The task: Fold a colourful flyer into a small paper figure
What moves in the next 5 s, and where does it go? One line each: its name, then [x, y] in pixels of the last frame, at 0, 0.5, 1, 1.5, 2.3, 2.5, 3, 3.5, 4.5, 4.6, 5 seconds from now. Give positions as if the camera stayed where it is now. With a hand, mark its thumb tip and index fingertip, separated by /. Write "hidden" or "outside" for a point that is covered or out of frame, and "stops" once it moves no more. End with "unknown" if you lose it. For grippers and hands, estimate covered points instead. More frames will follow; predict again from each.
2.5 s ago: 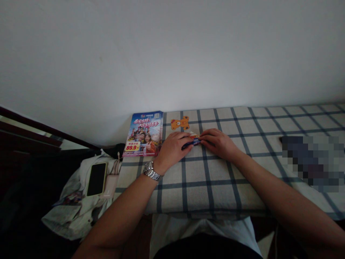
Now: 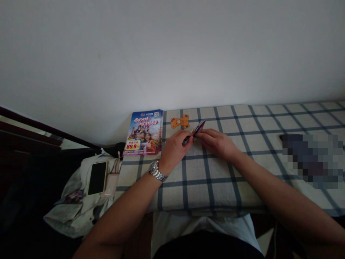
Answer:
colourful folded paper flyer: [197, 130] [197, 131] [197, 132] [195, 136] [196, 137] [196, 137] [196, 137] [196, 136] [196, 136] [196, 136] [196, 139]
right hand: [202, 142]/[194, 136] [202, 142]/[195, 138] [202, 142]/[197, 141] [203, 142]/[198, 140] [202, 143]/[197, 140] [202, 143]/[198, 140] [203, 141]/[197, 138] [204, 141]/[200, 138] [207, 138]/[203, 135] [207, 137]/[203, 134] [206, 140]/[200, 136]

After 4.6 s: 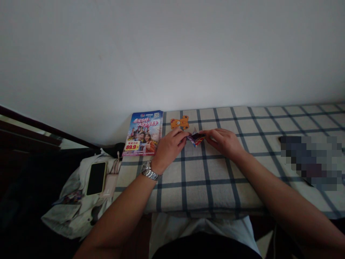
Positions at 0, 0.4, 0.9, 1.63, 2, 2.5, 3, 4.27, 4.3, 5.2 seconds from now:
colourful folded paper flyer: [196, 137] [195, 140] [195, 142] [197, 142] [198, 142] [199, 142] [198, 141] [197, 144] [197, 144] [194, 142]
left hand: [185, 139]/[190, 135] [186, 141]/[191, 139] [187, 143]/[193, 138] [192, 145]/[196, 138] [192, 145]/[197, 137] [194, 147]/[197, 136] [195, 147]/[195, 136] [195, 148]/[195, 137] [195, 147]/[195, 137] [194, 144]/[193, 135]

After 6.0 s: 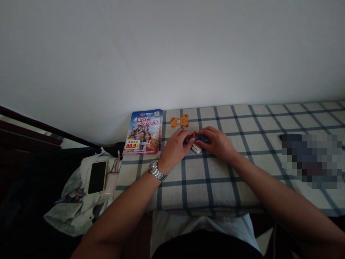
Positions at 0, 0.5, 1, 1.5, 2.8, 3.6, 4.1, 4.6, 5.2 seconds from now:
left hand: [193, 139]/[193, 138] [192, 139]/[193, 136] [192, 138]/[193, 136] [192, 139]/[193, 137] [191, 138]/[192, 135] [192, 139]/[194, 136] [194, 141]/[197, 137] [195, 141]/[196, 138] [199, 146]/[196, 136]
right hand: [197, 142]/[196, 136] [198, 140]/[196, 135] [199, 139]/[196, 134] [198, 141]/[193, 137] [199, 143]/[192, 139] [201, 140]/[197, 137] [201, 138]/[199, 135] [201, 139]/[200, 135] [203, 136]/[202, 136]

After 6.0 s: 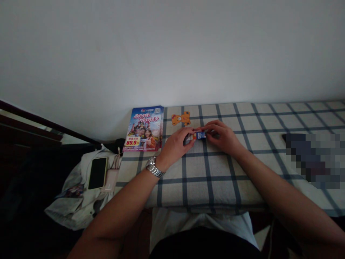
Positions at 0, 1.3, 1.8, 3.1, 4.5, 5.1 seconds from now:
left hand: [194, 141]/[196, 134] [192, 136]/[192, 129] [192, 136]/[192, 131] [189, 135]/[193, 128] [194, 141]/[193, 131] [194, 139]/[192, 134]
right hand: [208, 136]/[202, 131] [206, 131]/[203, 129] [203, 137]/[201, 131] [205, 133]/[204, 129] [200, 139]/[200, 134] [199, 140]/[196, 134]

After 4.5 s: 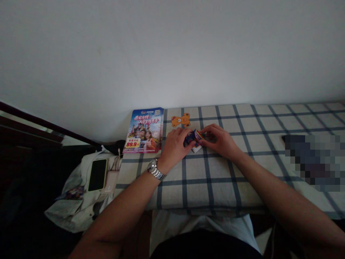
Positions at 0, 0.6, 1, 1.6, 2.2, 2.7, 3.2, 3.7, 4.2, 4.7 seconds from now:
right hand: [200, 141]/[200, 135] [199, 141]/[196, 136] [201, 140]/[194, 132] [199, 143]/[193, 138] [199, 144]/[193, 140] [205, 138]/[199, 136] [202, 141]/[198, 137] [202, 139]/[199, 133] [203, 139]/[203, 137] [204, 138]/[205, 137]

